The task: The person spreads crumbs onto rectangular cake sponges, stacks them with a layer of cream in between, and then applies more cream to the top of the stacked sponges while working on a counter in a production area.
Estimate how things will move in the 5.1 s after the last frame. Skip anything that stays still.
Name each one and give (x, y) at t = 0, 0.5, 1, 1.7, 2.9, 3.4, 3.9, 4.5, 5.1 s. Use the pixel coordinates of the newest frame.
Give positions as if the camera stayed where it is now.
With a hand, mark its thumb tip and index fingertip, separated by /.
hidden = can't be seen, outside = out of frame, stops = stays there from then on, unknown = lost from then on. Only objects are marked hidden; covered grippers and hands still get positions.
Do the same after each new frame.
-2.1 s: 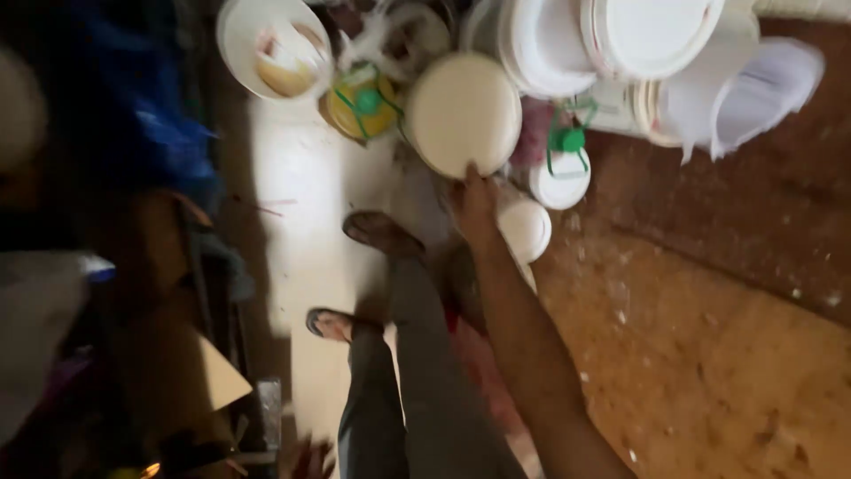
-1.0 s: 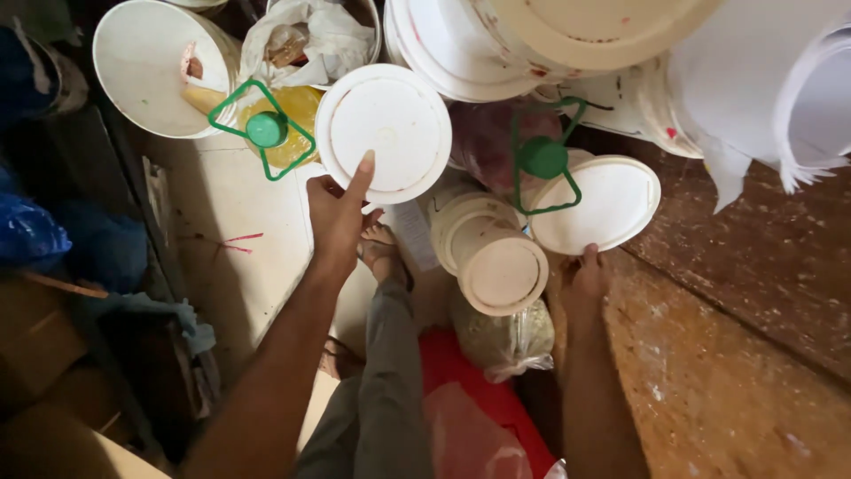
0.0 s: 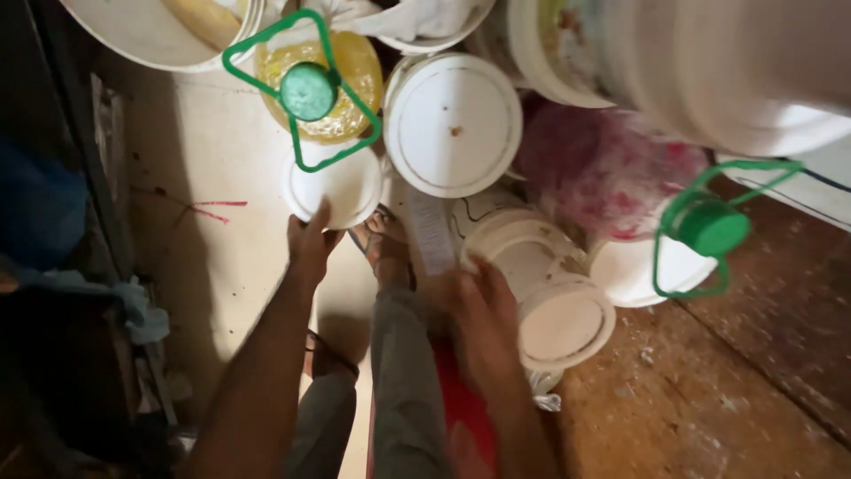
white bucket of crumbs: (444, 128) (426, 286) outside outside outside outside outside outside outside
white lid with a brown spot: (455, 126) (430, 309) outside outside outside stops
left hand: (324, 201)/(327, 198) (299, 304)/(311, 275) outside outside outside outside outside outside outside
right hand: (468, 278)/(469, 257) (454, 343)/(488, 291) outside outside unknown

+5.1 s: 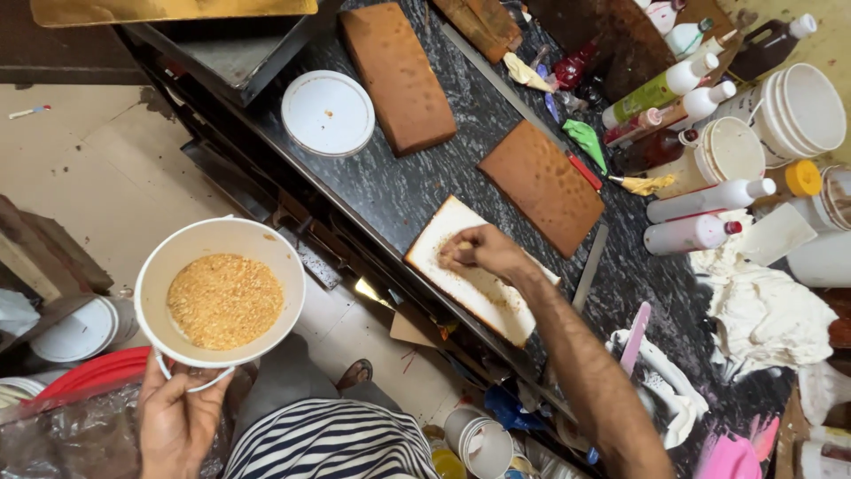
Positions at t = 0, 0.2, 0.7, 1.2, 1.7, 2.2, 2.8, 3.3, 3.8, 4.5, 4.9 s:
white bucket of crumbs: (219, 294) (225, 299) (268, 307) (297, 304) (289, 307) (292, 314) (283, 297) (228, 243) (269, 232) (319, 154) hidden
white lid with a brown spot: (327, 113) (327, 113) (327, 113) (327, 113) (327, 113) (327, 113) (327, 113) (327, 113) (333, 166) hidden hidden
left hand: (193, 377)/(172, 322) (198, 383)/(174, 326) (234, 385)/(222, 320) (253, 375)/(250, 315) (244, 377)/(239, 317) (240, 384)/(235, 323) (228, 366)/(233, 305) (153, 288)/(170, 244) (183, 249)/(212, 209) (257, 219)/(283, 200) (280, 353)/(289, 353)
right hand: (454, 255)/(447, 252) (458, 225)/(453, 225) (535, 256)/(530, 254) (542, 322)/(537, 314) (488, 293)/(483, 287) (512, 276)/(503, 267) (488, 271)/(488, 227) (320, 190)/(316, 173) (313, 213)/(316, 191) (352, 320)/(361, 307) outside

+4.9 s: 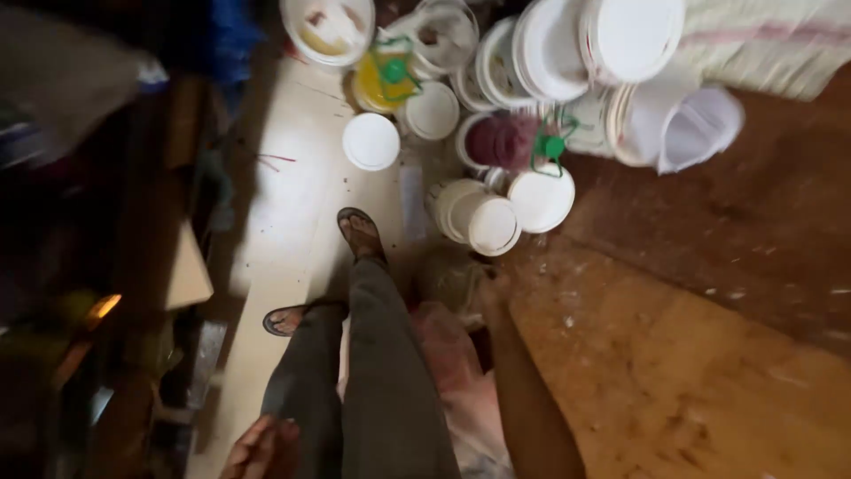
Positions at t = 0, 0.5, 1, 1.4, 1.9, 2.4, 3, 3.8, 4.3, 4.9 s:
small white tub lid: (493, 226) (498, 226) (556, 193) stops
clear plastic bag of nuts: hidden hidden (497, 220) (495, 219) (511, 211) (514, 222) (520, 223) (504, 224) (507, 228) (511, 231)
left hand: (282, 446)/(282, 427) (428, 283)/(426, 279) (483, 237)/(483, 227) (488, 227)/(483, 215) (514, 208)/(522, 189) (506, 228)/(498, 196) (496, 206)/(497, 186) (500, 243)/(519, 221) (496, 232)/(511, 225) (497, 227)/(513, 218)
right hand: (475, 274)/(476, 271) (502, 254)/(510, 253) (540, 232)/(547, 229) (484, 232)/(490, 225) (499, 228)/(510, 224) (526, 247)/(530, 244) (530, 243)/(546, 225) (478, 235)/(482, 228) (484, 230)/(488, 217) (505, 225)/(500, 220)

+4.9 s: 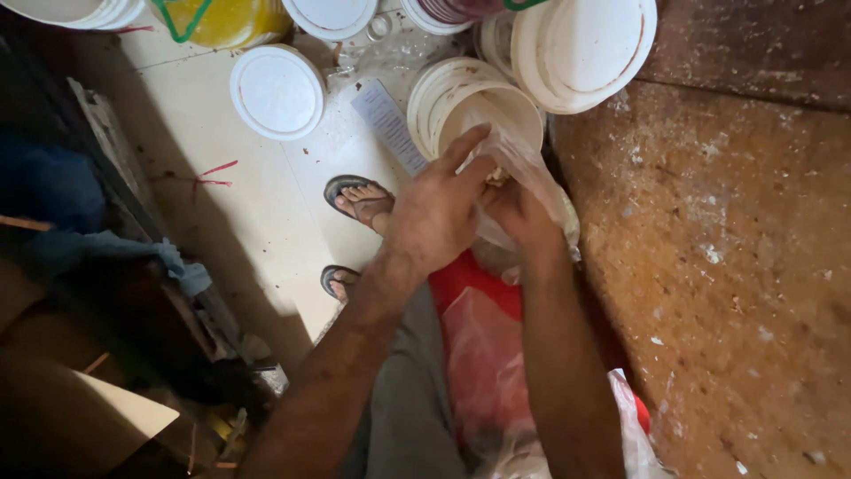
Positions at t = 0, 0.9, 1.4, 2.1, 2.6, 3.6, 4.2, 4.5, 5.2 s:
left hand: (466, 198)/(492, 164) outside outside outside outside outside outside outside outside

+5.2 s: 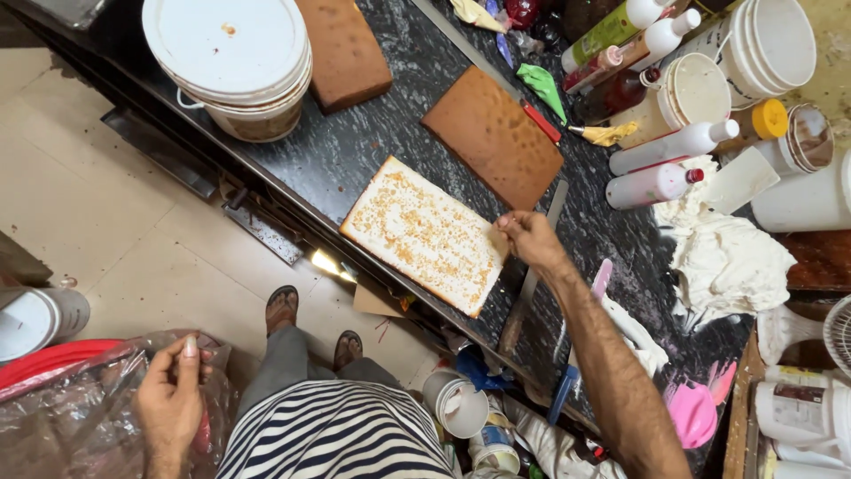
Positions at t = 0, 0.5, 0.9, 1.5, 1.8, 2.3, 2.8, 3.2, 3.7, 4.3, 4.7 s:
left hand: (191, 349)/(195, 339) (175, 351)/(188, 339) (175, 348)/(183, 340) (188, 332)/(195, 322) (184, 334)/(190, 325) (183, 332)/(189, 322) (174, 332)/(181, 322) (159, 336)/(167, 331) (160, 319)/(167, 313) (192, 278)/(197, 271) (179, 270)/(188, 262)
right hand: (498, 221)/(494, 230) (460, 197)/(459, 216) (456, 204)/(450, 203) (503, 248)/(500, 246) (489, 284)/(483, 282) (470, 268)/(467, 268) (426, 232)/(419, 229) (416, 179)/(413, 178) (449, 188)/(442, 187) (487, 262)/(489, 255) (460, 213)/(459, 209)

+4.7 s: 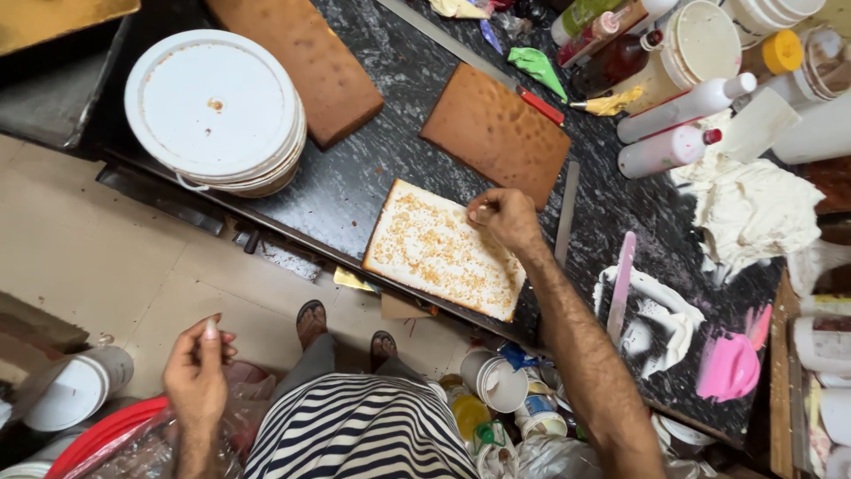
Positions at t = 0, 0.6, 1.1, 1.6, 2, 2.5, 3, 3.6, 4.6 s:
brown rectangular cake sponge: (496, 134) (496, 134) (496, 134) (496, 134) (496, 134) (496, 134) (496, 141) (498, 197) (442, 229)
left hand: (212, 332)/(217, 321) (225, 317)/(231, 308) (221, 315)/(228, 306) (267, 298)/(274, 292) (469, 352)/(491, 361) (480, 283)/(477, 273) (466, 119)/(431, 92) (438, 148)/(428, 134) (381, 211)/(353, 178)
right hand: (474, 216)/(471, 212) (500, 252)/(498, 245) (433, 245)/(419, 223) (558, 268)/(551, 253) (519, 357)/(517, 333) (545, 317)/(540, 294) (544, 190)/(566, 184) (558, 214)/(559, 199) (464, 252)/(510, 223)

